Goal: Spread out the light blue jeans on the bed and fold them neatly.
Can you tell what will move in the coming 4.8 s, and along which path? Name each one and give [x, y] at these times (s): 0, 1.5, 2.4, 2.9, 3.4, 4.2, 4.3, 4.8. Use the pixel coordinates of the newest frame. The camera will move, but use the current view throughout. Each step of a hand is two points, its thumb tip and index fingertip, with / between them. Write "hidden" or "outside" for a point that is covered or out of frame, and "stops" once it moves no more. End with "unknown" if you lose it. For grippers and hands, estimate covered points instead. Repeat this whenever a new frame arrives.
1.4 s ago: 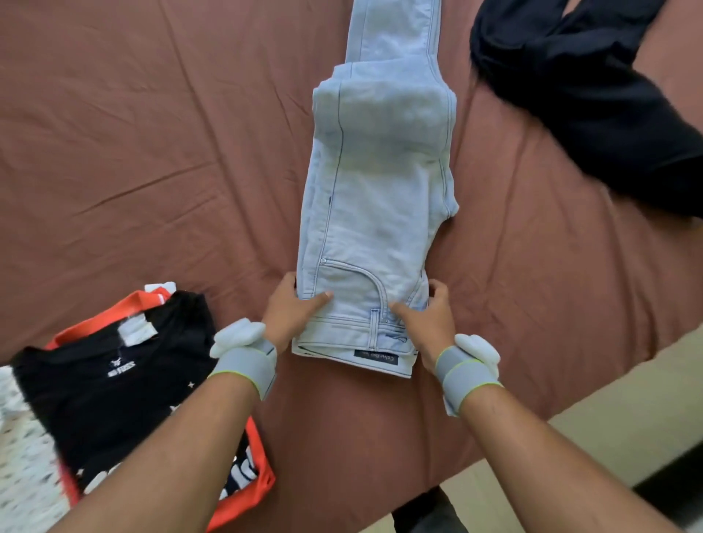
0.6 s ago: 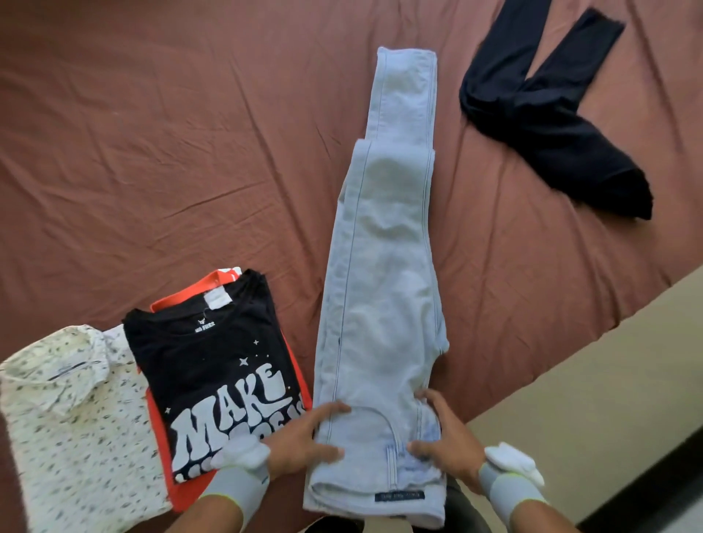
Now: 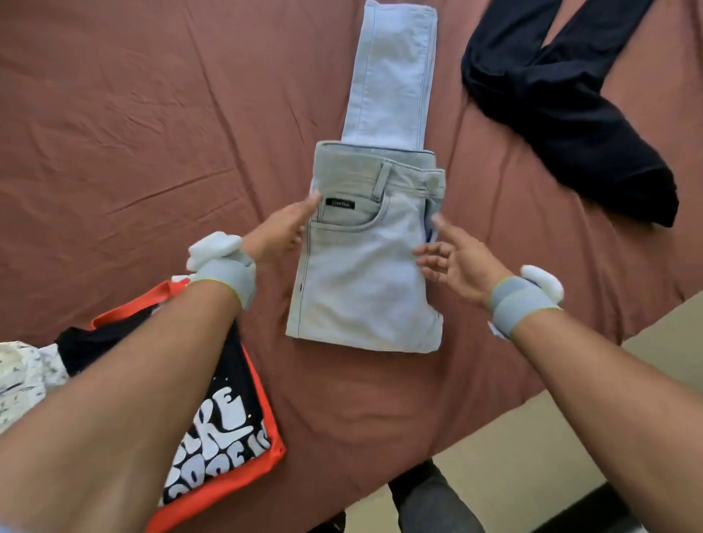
light blue jeans: [371, 225] [372, 322] [380, 264] [381, 259] [378, 279] [378, 321] [377, 317] [377, 265]
left hand: [328, 208]/[326, 226] [347, 301]/[331, 277] [362, 182]/[341, 170] [361, 227]/[341, 216] [341, 379]/[339, 362] [350, 250]/[334, 232] [350, 251]/[336, 230] [344, 194]/[326, 181]
right hand: [420, 232]/[418, 240] [388, 309]/[409, 284] [408, 192]/[425, 181] [400, 225]/[418, 212] [401, 337]/[409, 299] [396, 256]/[410, 238] [399, 261]/[410, 240] [401, 197]/[421, 183]

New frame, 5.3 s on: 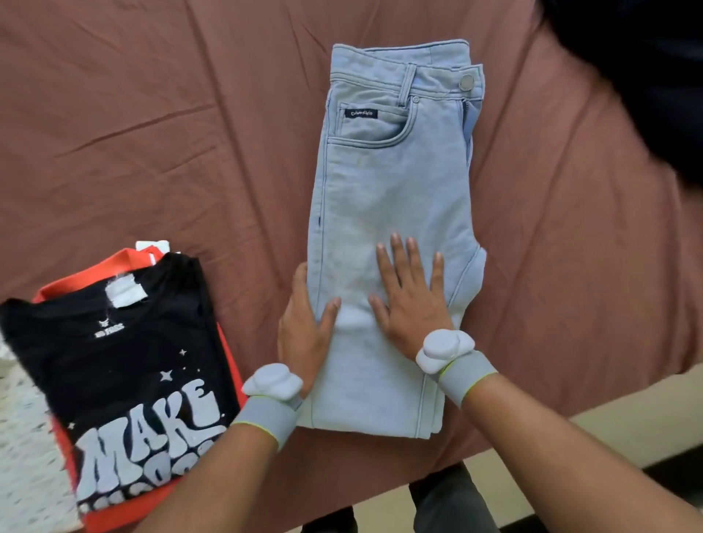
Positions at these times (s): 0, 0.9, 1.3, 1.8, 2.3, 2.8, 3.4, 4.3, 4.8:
light blue jeans: [390, 231] [390, 258] [389, 254] [412, 149] [407, 87] [383, 241] [396, 255] [391, 258] [288, 308]
left hand: [340, 295]/[310, 260] [345, 249]/[341, 246] [344, 249]/[350, 244] [333, 75]/[341, 54] [315, 208]/[321, 184] [337, 241]/[336, 256] [363, 258]/[339, 199] [353, 245]/[341, 235] [232, 329]/[226, 296]
right hand: [375, 293]/[383, 247] [424, 242]/[466, 219] [436, 276]/[434, 256] [492, 109]/[526, 58] [469, 216]/[512, 162] [426, 258]/[430, 244] [404, 279]/[453, 224] [414, 259]/[444, 240] [306, 310]/[311, 269]

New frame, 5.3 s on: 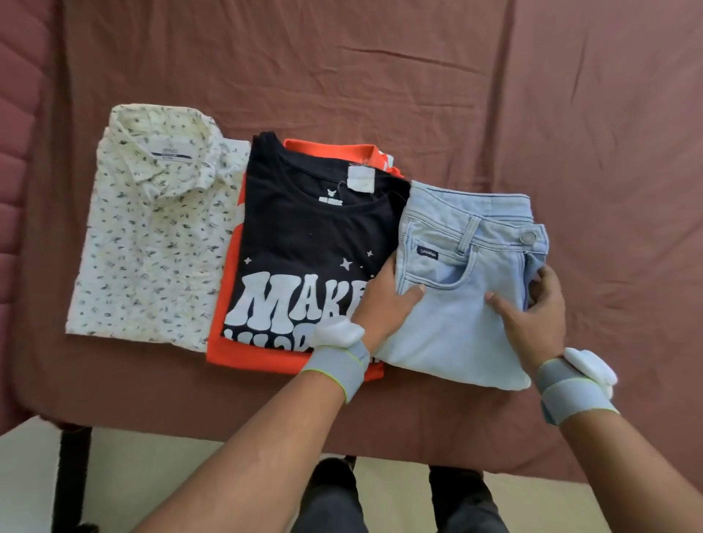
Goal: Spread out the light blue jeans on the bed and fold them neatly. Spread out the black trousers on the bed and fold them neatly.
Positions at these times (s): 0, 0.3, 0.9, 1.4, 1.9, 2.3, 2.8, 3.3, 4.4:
left hand: [424, 284]/[408, 248] [451, 296]/[436, 238] [612, 295]/[586, 257] outside outside outside outside outside/[684, 287] [686, 219]/[657, 220]
right hand: [490, 292]/[526, 259] [466, 298]/[501, 248] [574, 305]/[593, 264] outside outside outside outside outside outside

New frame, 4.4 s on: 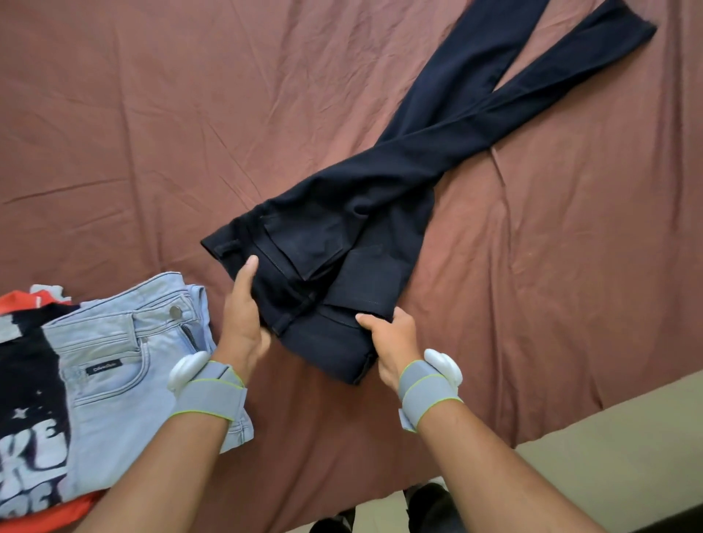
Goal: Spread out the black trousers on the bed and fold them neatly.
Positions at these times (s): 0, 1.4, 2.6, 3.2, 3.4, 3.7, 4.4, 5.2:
black trousers: [390, 192] [349, 248] [314, 250] [308, 247] [320, 242] [336, 227] [371, 231] [367, 209]
left hand: [266, 256]/[275, 255] [254, 378]/[246, 367] [266, 382]/[263, 359] [289, 386]/[278, 351] [292, 362]/[289, 338] [291, 328]/[344, 344] [360, 317]/[361, 311] [319, 163]/[353, 172]
right hand: [359, 314]/[373, 301] [419, 370]/[436, 351] [284, 352]/[298, 329] [281, 404]/[281, 336] [305, 375]/[308, 329] [316, 336]/[332, 303] [420, 333]/[446, 313] [370, 180]/[374, 163]

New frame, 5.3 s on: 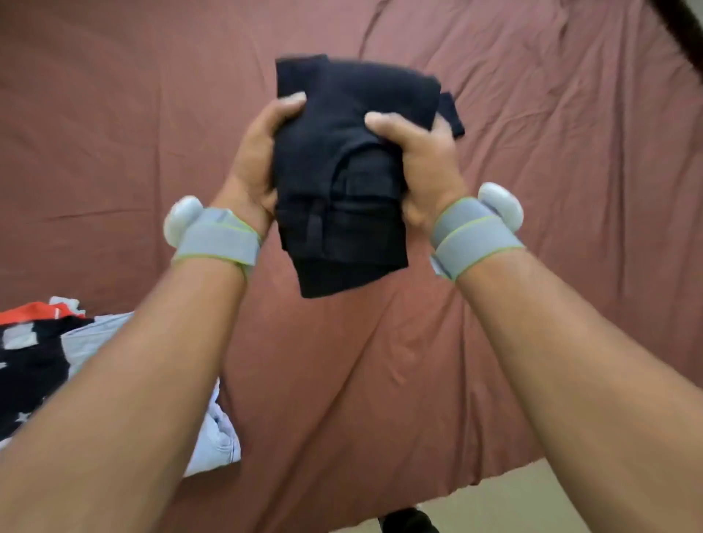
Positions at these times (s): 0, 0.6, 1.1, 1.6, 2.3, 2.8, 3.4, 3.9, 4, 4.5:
black trousers: [346, 159] [362, 326] [358, 312] [350, 225] [348, 284] [347, 295] [333, 331] [334, 322] [335, 319] [332, 299]
left hand: [311, 116]/[348, 127] [335, 434]/[340, 427] [349, 294]/[344, 300] [329, 243]/[345, 244] [337, 273]/[347, 285] [342, 290]/[353, 305] [350, 242]/[329, 249] [338, 209]/[314, 218] [335, 200]/[317, 208] [346, 164]/[345, 159]
right hand: [362, 136]/[368, 119] [367, 447]/[374, 435] [366, 310]/[372, 304] [355, 258]/[358, 237] [352, 317]/[346, 294] [352, 332]/[353, 308] [338, 413]/[326, 385] [383, 234]/[403, 236] [383, 208]/[405, 215] [361, 180]/[357, 168]

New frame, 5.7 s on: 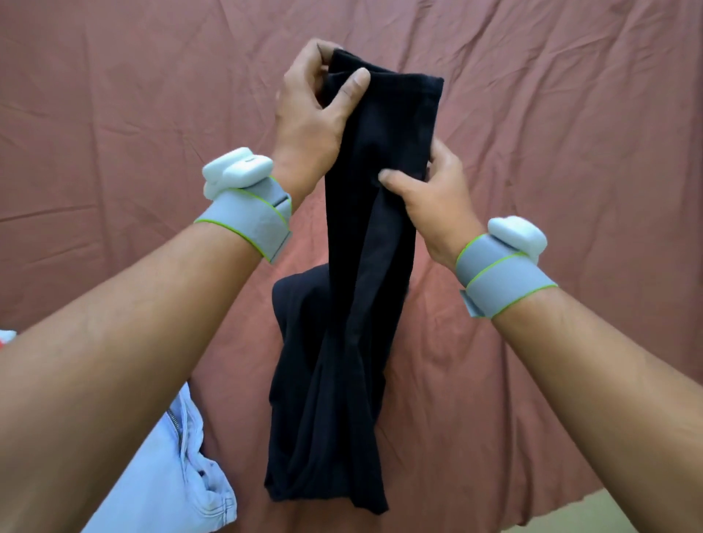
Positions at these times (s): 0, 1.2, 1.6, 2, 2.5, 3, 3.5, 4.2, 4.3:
black trousers: [351, 297] [360, 260] [344, 232] [331, 232] [316, 224] [326, 243] [336, 332] [330, 357] [328, 362]
left hand: [364, 66]/[349, 66] [350, 235]/[358, 240] [328, 156]/[338, 156] [313, 179]/[326, 188] [276, 210]/[310, 226] [223, 250]/[314, 277] [321, 476]/[325, 457] [305, 525]/[301, 512] [302, 531]/[290, 494]
right hand: [385, 178]/[387, 153] [374, 242]/[373, 239] [371, 222]/[369, 200] [354, 200]/[350, 185] [336, 324]/[336, 265] [347, 306]/[352, 274] [377, 476]/[384, 454] [384, 520]/[396, 460] [389, 529]/[393, 467]

